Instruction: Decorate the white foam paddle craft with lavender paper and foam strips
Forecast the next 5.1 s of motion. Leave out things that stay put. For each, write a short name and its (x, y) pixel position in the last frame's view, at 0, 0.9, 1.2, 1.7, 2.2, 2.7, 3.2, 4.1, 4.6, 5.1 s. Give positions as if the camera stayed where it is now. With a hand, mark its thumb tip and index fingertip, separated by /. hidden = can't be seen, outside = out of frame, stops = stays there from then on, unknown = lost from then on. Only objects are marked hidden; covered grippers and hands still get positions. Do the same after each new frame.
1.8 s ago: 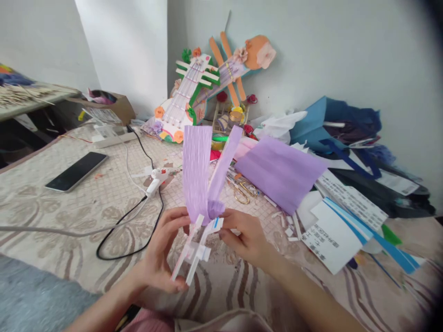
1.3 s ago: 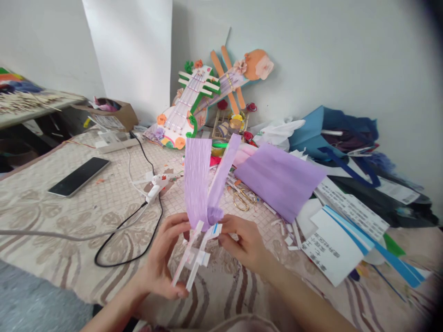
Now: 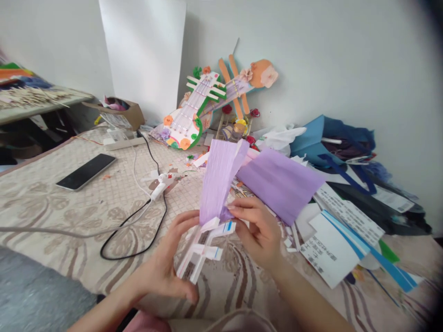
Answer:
white foam paddle craft with lavender paper: (215, 210) (210, 209) (212, 207) (207, 204) (209, 202) (201, 201) (203, 192) (218, 152) (214, 152) (208, 146)
left hand: (193, 312)/(201, 223) (191, 303)/(199, 218) (191, 300)/(194, 214) (185, 298)/(187, 212) (175, 246)/(188, 208) (176, 255)/(195, 202) (184, 279)/(195, 200) (206, 221)/(201, 173) (203, 222)/(199, 175) (199, 219)/(197, 174)
right hand: (234, 220)/(228, 215) (210, 190)/(217, 196) (219, 197)/(223, 203) (224, 225)/(225, 219) (218, 227)/(215, 226) (211, 228)/(210, 228) (204, 236)/(200, 234) (215, 206)/(213, 201) (223, 155)/(229, 134) (211, 139)/(208, 129)

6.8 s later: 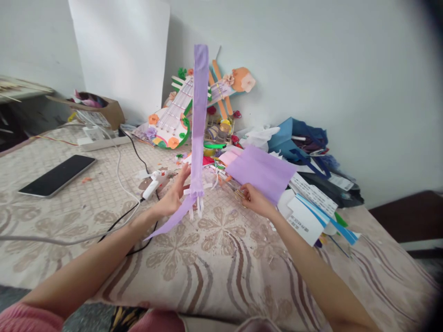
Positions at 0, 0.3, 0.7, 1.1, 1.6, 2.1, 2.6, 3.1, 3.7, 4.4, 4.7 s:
white foam paddle craft with lavender paper: (198, 134) (195, 120) (187, 121) (191, 126) (189, 119) (184, 110) (178, 116) (182, 116) (199, 130) (207, 138) (210, 140)
gold-handled scissors: (237, 191) (214, 192) (200, 207) (200, 207) (200, 207) (200, 207) (200, 207) (208, 191) (216, 172) stops
thin white foam strip: hidden hidden hidden (220, 170) (201, 176) hidden hidden hidden (206, 181) (210, 188) (211, 191)
left hand: (194, 210)/(187, 164) (193, 204)/(180, 157) (190, 202)/(179, 153) (191, 203)/(179, 155) (190, 203)/(177, 155) (187, 200)/(176, 152) (186, 196)/(177, 150) (188, 196)/(177, 151) (193, 205)/(185, 161) (196, 211)/(189, 166) (198, 212)/(191, 167)
right hand: (243, 201)/(239, 191) (214, 199)/(215, 192) (222, 211)/(222, 216) (228, 179)/(222, 183) (209, 173)/(206, 175) (179, 224)/(178, 224) (208, 192)/(208, 186) (210, 198)/(211, 192) (217, 177)/(224, 187) (217, 187)/(223, 189) (219, 189)/(223, 187)

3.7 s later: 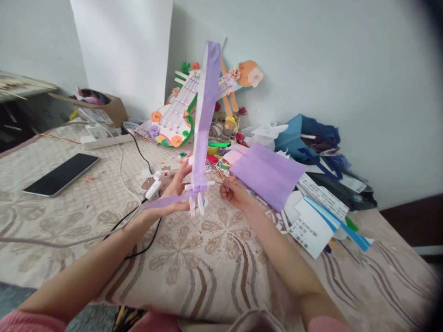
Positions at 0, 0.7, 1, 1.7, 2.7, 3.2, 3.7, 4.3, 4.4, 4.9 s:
white foam paddle craft with lavender paper: (204, 129) (212, 137) (215, 140) (218, 141) (224, 141) (224, 141) (222, 139) (219, 138) (219, 139) (225, 140)
thin white foam strip: (210, 183) (214, 189) (216, 192) hidden hidden hidden hidden hidden hidden hidden
left hand: (196, 207)/(188, 161) (199, 213)/(193, 167) (202, 215)/(195, 168) (206, 217)/(200, 171) (194, 213)/(198, 170) (213, 166)/(213, 159) (215, 168)/(224, 168) (219, 167)/(209, 148) (220, 167)/(209, 149) (222, 187)/(217, 150)
right hand: (222, 178)/(229, 188) (221, 188)/(228, 191) (223, 191)/(227, 189) (225, 179)/(229, 163) (210, 182)/(225, 151) (208, 182)/(226, 153) (209, 183)/(226, 152) (213, 183)/(227, 151) (217, 182)/(223, 156) (221, 176)/(211, 172)

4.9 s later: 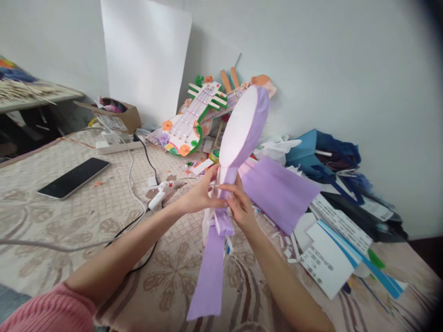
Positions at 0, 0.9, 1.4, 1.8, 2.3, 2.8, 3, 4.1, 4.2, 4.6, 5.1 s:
white foam paddle craft with lavender paper: (233, 157) (228, 158) (229, 159) (230, 159) (231, 159) (229, 158) (229, 158) (229, 152) (229, 152) (225, 150) (225, 146)
left hand: (227, 206)/(224, 165) (212, 196)/(211, 198) (212, 194)/(208, 201) (208, 193)/(208, 199) (214, 190)/(211, 198) (210, 192)/(208, 198) (207, 188)/(206, 194) (219, 199)/(222, 182) (220, 197)/(222, 180) stops
right hand: (227, 195)/(217, 190) (219, 202)/(211, 193) (219, 202)/(212, 195) (219, 202)/(212, 194) (221, 200)/(213, 193) (220, 202)/(212, 195) (218, 204)/(211, 196) (224, 196)/(215, 189) (227, 196)/(215, 189) (225, 212)/(218, 186) (212, 227)/(213, 190)

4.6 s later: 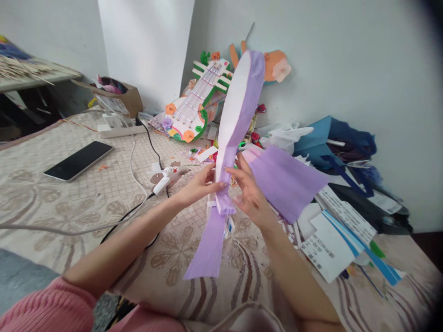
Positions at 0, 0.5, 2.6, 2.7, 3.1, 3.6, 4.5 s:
white foam paddle craft with lavender paper: (233, 134) (233, 130) hidden hidden (219, 144) (216, 120) (218, 107)
right hand: (231, 198)/(225, 171) (218, 211)/(220, 175) (238, 190)/(229, 182) (239, 195)/(229, 185) (226, 201)/(226, 197) (231, 194)/(229, 193) (232, 189)/(228, 185)

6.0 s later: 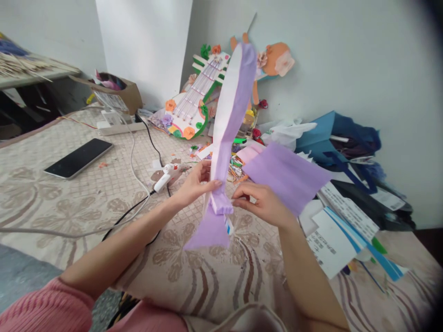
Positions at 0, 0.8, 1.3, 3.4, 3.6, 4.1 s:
white foam paddle craft with lavender paper: (227, 134) (212, 121) (214, 137) (235, 156) (237, 156) (233, 153)
thin white foam strip: hidden (241, 195) (229, 194) hidden hidden hidden
left hand: (223, 183)/(217, 167) (218, 178)/(205, 156) (215, 173)/(219, 167) (225, 189)/(228, 179) (224, 188)/(228, 179) (224, 184)/(227, 177)
right hand: (231, 203)/(236, 205) (250, 196)/(256, 201) (236, 193)/(236, 196) (217, 230)/(218, 212) (214, 228)/(211, 225) (234, 212)/(224, 212)

